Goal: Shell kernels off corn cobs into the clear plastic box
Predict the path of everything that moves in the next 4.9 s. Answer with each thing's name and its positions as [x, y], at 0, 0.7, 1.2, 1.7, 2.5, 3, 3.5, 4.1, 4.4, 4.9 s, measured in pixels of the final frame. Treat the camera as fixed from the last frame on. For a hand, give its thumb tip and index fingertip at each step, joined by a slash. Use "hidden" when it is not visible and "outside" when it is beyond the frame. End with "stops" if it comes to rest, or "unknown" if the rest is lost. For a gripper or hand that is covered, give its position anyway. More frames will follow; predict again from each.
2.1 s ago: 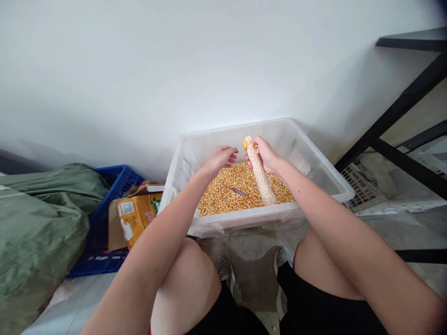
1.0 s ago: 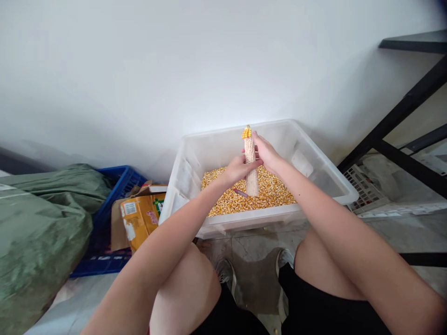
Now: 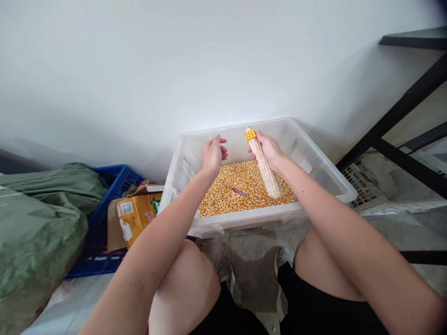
pale, mostly shelled corn cob: [263, 164] [262, 166] [262, 165] [260, 168] [261, 169] [260, 170] [261, 173] stops
left hand: [219, 136]/[226, 141] [224, 139]/[231, 147] [224, 138]/[230, 146] [224, 139]/[231, 147] [228, 141]/[234, 148] [229, 141]/[235, 149] stops
right hand: [256, 127]/[249, 142] [253, 135]/[248, 145] [255, 128]/[248, 144] [247, 132]/[246, 144] [250, 133]/[245, 148] [246, 134]/[246, 147] [240, 140]/[244, 149] [241, 140]/[243, 152] [246, 140]/[242, 151] [240, 139]/[243, 153]

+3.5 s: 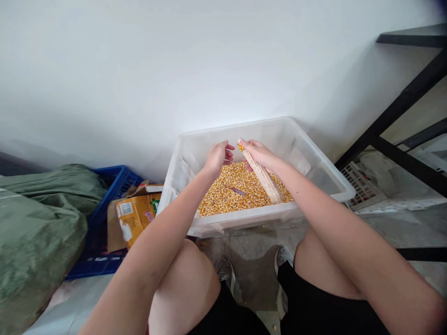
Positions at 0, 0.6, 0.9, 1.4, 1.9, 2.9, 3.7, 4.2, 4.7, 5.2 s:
left hand: [228, 142]/[233, 149] [229, 142]/[234, 150] [229, 142]/[235, 150] [230, 143]/[235, 151] [230, 143]/[236, 151] [238, 145]/[237, 149] [156, 148]/[158, 164] unknown
right hand: [239, 140]/[242, 149] [240, 140]/[241, 152] [244, 139]/[240, 151] [238, 139]/[241, 152] [247, 135]/[240, 152] [246, 132]/[241, 154] [242, 136]/[241, 154] [236, 142]/[239, 151] [237, 140]/[239, 147] [242, 134]/[244, 149]

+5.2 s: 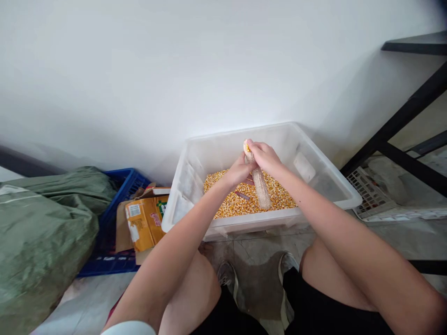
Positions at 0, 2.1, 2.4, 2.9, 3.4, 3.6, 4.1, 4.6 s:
pale, mostly shelled corn cob: [257, 176] [260, 176] [260, 176] [243, 166] [234, 155] [226, 163] [231, 169] [161, 260]
left hand: [265, 162]/[257, 155] [265, 163]/[259, 152] [266, 164]/[260, 152] [253, 160]/[251, 146] [233, 170]/[234, 164] [242, 175]/[234, 174] [239, 177]/[237, 173] outside/[123, 318]

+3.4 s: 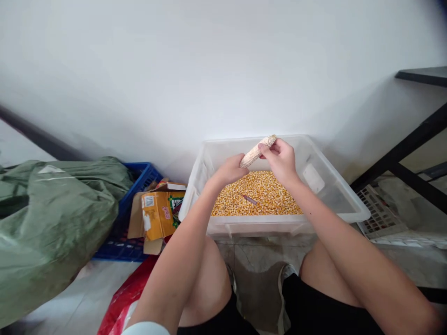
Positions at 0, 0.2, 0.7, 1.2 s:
pale, mostly shelled corn cob: [250, 158] [243, 165] [246, 170] [191, 238]
left hand: [247, 172]/[248, 167] [255, 177]/[248, 176] [254, 179]/[251, 175] [141, 318]/[136, 296]
right hand: [260, 145]/[262, 146] [254, 150]/[257, 144] [257, 153]/[261, 149] [206, 220]/[204, 207]

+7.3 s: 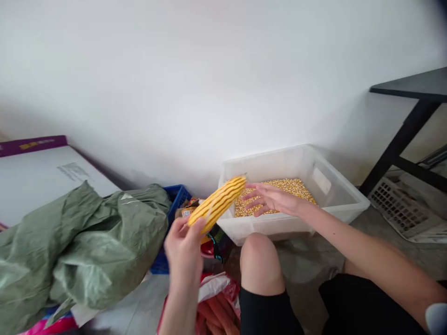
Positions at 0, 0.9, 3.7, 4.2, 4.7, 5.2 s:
full yellow corn cob: [215, 205] [277, 178] [284, 167] [275, 172] [273, 178] [273, 177]
left hand: [206, 213]/[201, 214] [281, 174]/[283, 179] unknown
right hand: [255, 189]/[245, 190] [279, 166]/[278, 166] [284, 158]/[290, 157] [276, 167]/[278, 161] [273, 175]/[272, 165] [273, 175]/[273, 167]

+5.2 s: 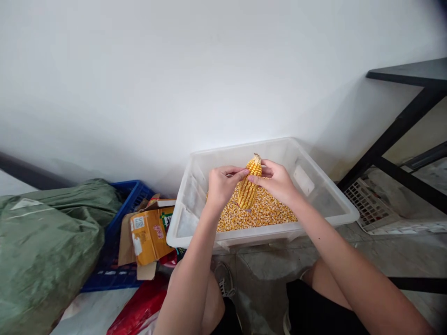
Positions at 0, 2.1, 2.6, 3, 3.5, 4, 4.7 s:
full yellow corn cob: [249, 182] [254, 178] [254, 180] [252, 170] [249, 170] [246, 171] [248, 180]
right hand: [249, 179]/[249, 168] [260, 164]/[263, 163] [261, 164]/[263, 163] [269, 153]/[259, 167] [257, 163]/[258, 176] [259, 159]/[260, 171] [277, 152]/[271, 157]

